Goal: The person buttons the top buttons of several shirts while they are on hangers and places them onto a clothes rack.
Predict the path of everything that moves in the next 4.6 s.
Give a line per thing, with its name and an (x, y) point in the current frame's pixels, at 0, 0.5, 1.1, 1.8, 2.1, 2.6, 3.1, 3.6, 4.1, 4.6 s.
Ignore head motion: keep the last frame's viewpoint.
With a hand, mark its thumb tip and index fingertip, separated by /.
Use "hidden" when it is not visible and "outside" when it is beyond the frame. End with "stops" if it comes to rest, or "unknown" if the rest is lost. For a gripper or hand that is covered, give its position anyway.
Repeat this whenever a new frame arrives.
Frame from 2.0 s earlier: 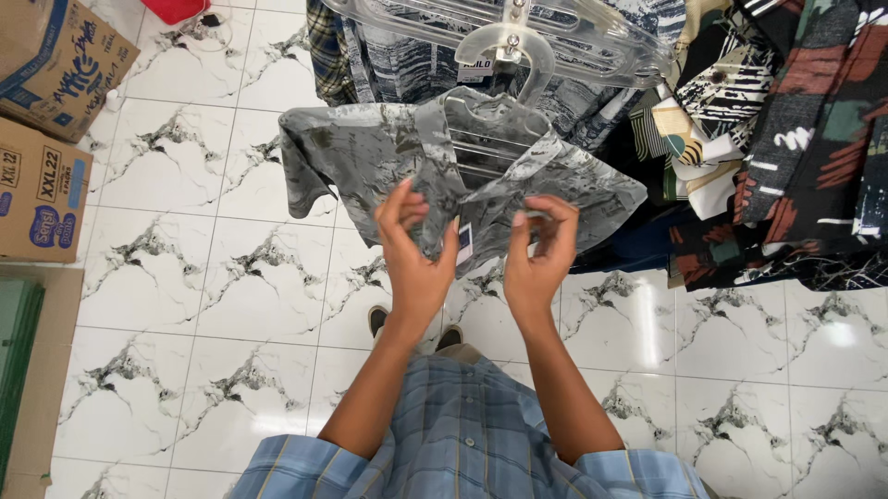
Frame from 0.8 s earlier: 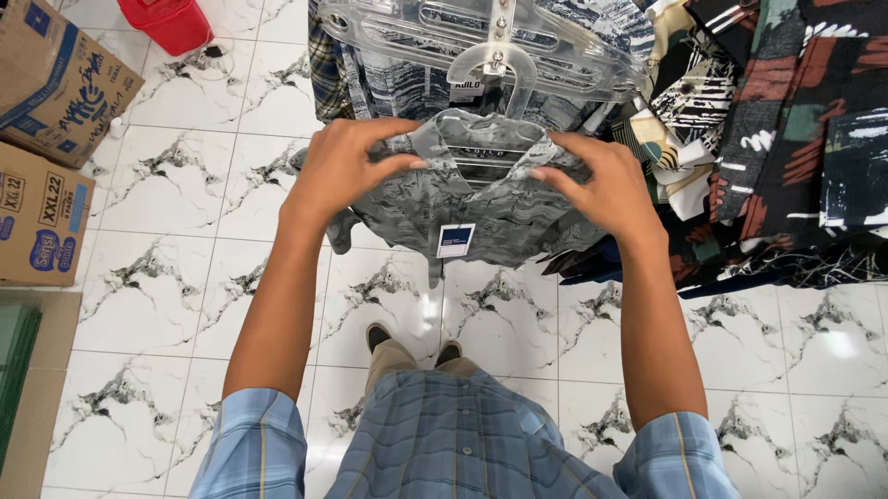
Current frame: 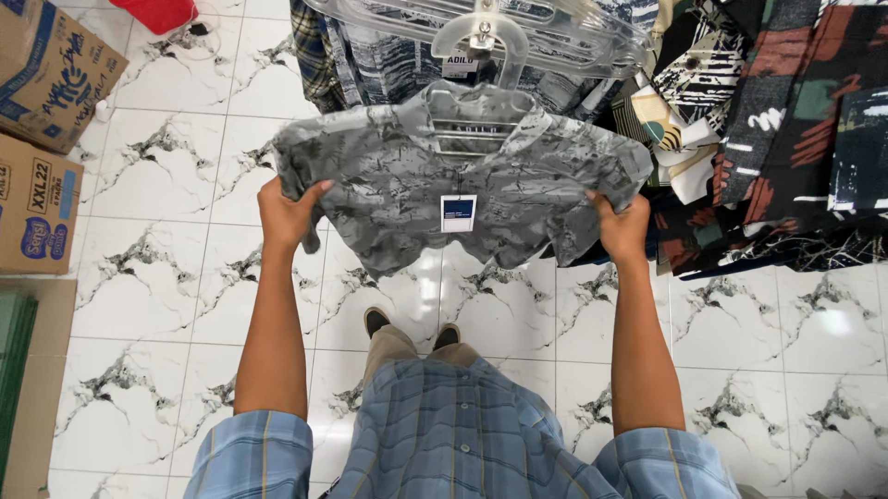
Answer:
grey patterned shirt on a clear hanger: (461, 183) (460, 185) (466, 210) (451, 214) (452, 212) (436, 240) (439, 249) (468, 250) (467, 252) (433, 238)
left hand: (328, 183)/(314, 182) (327, 221)/(316, 227) (335, 255)/(316, 250) (372, 332)/(361, 335) (352, 330)/(354, 336) (321, 332)/(324, 333) (292, 342)/(300, 342) (447, 367)/(436, 343) (442, 363)/(443, 353) (394, 377)/(396, 364)
right hand: (590, 192)/(595, 184) (557, 232)/(569, 218) (556, 262)/(567, 255) (511, 329)/(519, 324) (516, 322)/(522, 315) (543, 333)/(542, 328) (555, 349)/(553, 337) (531, 366)/(526, 349) (508, 379)/(569, 362) (423, 360)/(425, 350)

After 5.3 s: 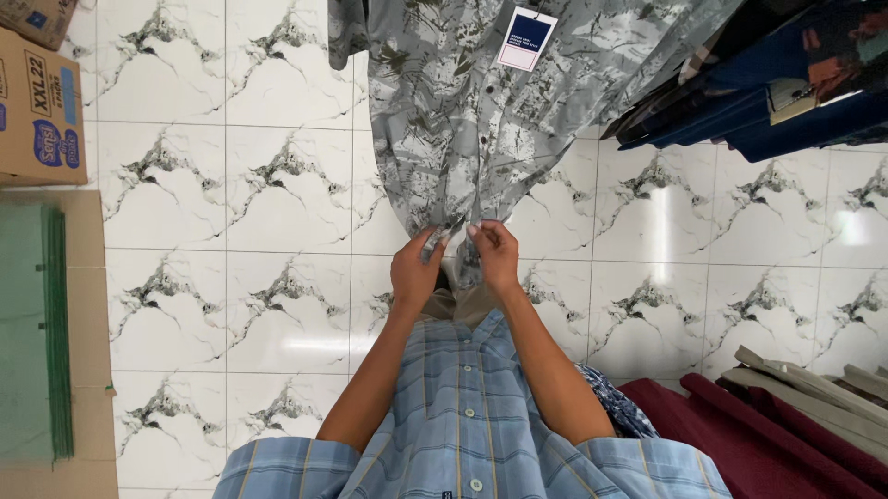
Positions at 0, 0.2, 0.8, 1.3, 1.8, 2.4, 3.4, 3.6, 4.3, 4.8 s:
grey patterned shirt on a clear hanger: (488, 90) (495, 86) (512, 83) (510, 75) (512, 74) (513, 71) (516, 70) (517, 69) (525, 54) (525, 42)
left hand: (444, 241)/(438, 227) (458, 241)/(466, 236) (472, 232)/(465, 219) (478, 226)/(481, 215) (476, 223)/(464, 205) (480, 221)/(472, 207) (494, 223)/(484, 206) (491, 227)/(480, 207) (484, 221)/(466, 200) (478, 209)/(467, 184)
right hand: (472, 227)/(474, 227) (478, 221)/(478, 221) (479, 236)/(483, 224) (485, 227)/(488, 212) (491, 224)/(495, 215) (497, 223)/(497, 216) (487, 236)/(498, 220) (487, 239)/(497, 222) (483, 232)/(490, 217) (487, 217)/(486, 208)

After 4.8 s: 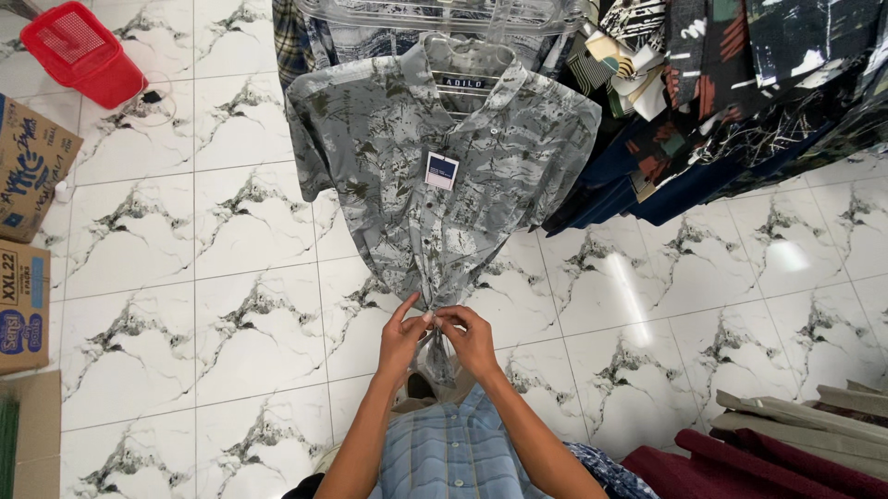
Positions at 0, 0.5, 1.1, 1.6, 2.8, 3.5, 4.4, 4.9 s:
left hand: (429, 313)/(417, 294) (428, 312)/(421, 296) (446, 319)/(427, 300) (440, 321)/(420, 309) (422, 320)/(378, 298) (438, 332)/(405, 291) (432, 329)/(406, 302) (399, 327)/(399, 325)
right hand: (438, 319)/(436, 311) (447, 321)/(444, 313) (446, 325)/(451, 312) (436, 336)/(439, 311) (423, 333)/(431, 313) (430, 329)/(440, 315) (447, 332)/(439, 341) (475, 325)/(468, 337)

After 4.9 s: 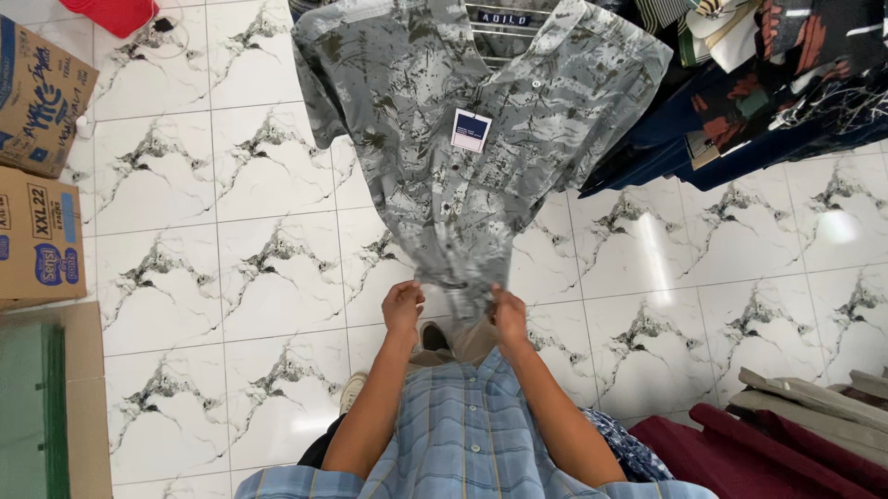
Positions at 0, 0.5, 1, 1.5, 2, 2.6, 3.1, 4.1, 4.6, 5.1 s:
grey patterned shirt on a clear hanger: (465, 146) (484, 102) (475, 75) (471, 92) (481, 86) (416, 185) (305, 144) (352, 189) (290, 130) (271, 52)
left hand: (417, 285)/(417, 283) (364, 152)/(298, 107) (311, 64)/(305, 31) (313, 125)/(307, 122) (387, 43)/(381, 32) (356, 217)/(356, 205) (211, 195)/(232, 158) (284, 164)/(287, 149) (232, 90)/(226, 76) outside
right hand: (496, 288)/(487, 300) (621, 138)/(652, 117) (653, 35)/(645, 16) (625, 73)/(635, 66) (595, 37)/(599, 14) (501, 195)/(513, 201) (384, 123)/(364, 118) (449, 139)/(439, 125) outside outside

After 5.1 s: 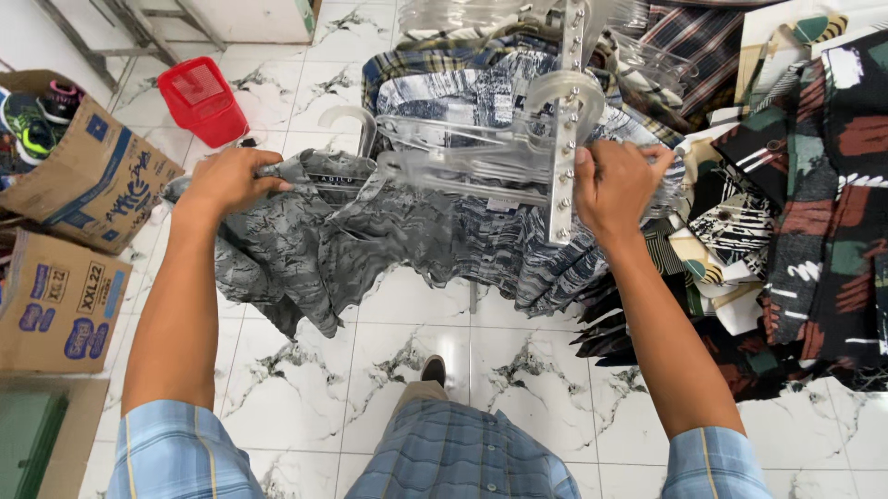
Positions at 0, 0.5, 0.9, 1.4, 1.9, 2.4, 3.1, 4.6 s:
grey patterned shirt on a clear hanger: (326, 236) (394, 222) (464, 226) (497, 220) (489, 212) (491, 207) (493, 212) (497, 199)
bunch of clear plastic hangers: (534, 164) (530, 195) (524, 177) (529, 162) stops
left hand: (285, 185)/(285, 176) (335, 178)/(344, 167) (439, 140)/(454, 125) (497, 121)/(507, 97) (453, 107)/(453, 99) (464, 111)/(470, 103) (428, 125)/(394, 129) (397, 163)/(460, 115)
right hand: (573, 153)/(586, 164) (603, 161)/(621, 186) (580, 163)/(574, 129) (603, 142)/(631, 163) (571, 116)/(582, 125) (599, 135)/(599, 142) (629, 169)/(634, 175) (637, 187)/(631, 167)

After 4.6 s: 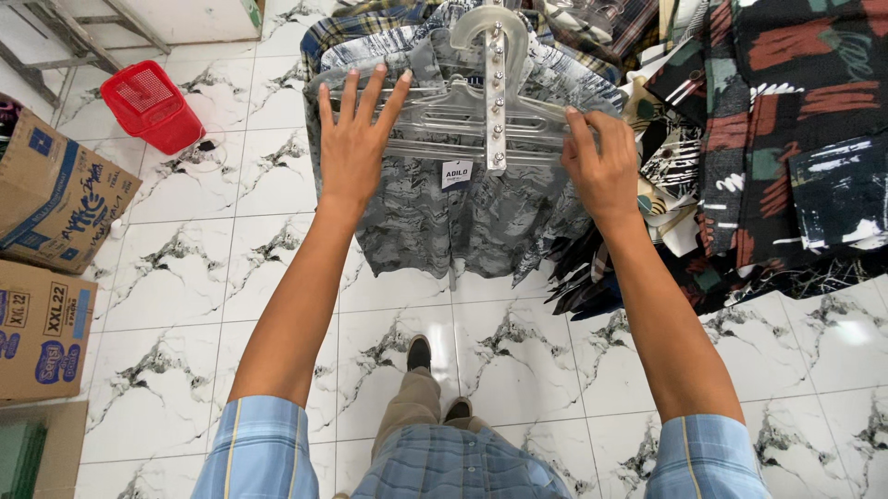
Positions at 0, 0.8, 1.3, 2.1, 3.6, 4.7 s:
single clear plastic hanger: hidden (488, 225) (487, 230) (476, 211) stops
black shirt with white brush print: (841, 194) (841, 194) (841, 194) (841, 194) outside (541, 363)
left hand: (352, 134)/(405, 78) (373, 232)/(407, 214) (386, 250)/(406, 223) (542, 290)/(588, 299) outside (525, 423)/(518, 346)
right hand: (581, 133)/(571, 111) (574, 225)/(573, 209) (575, 232)/(577, 207) (659, 258)/(655, 235) outside (556, 379)/(591, 342)

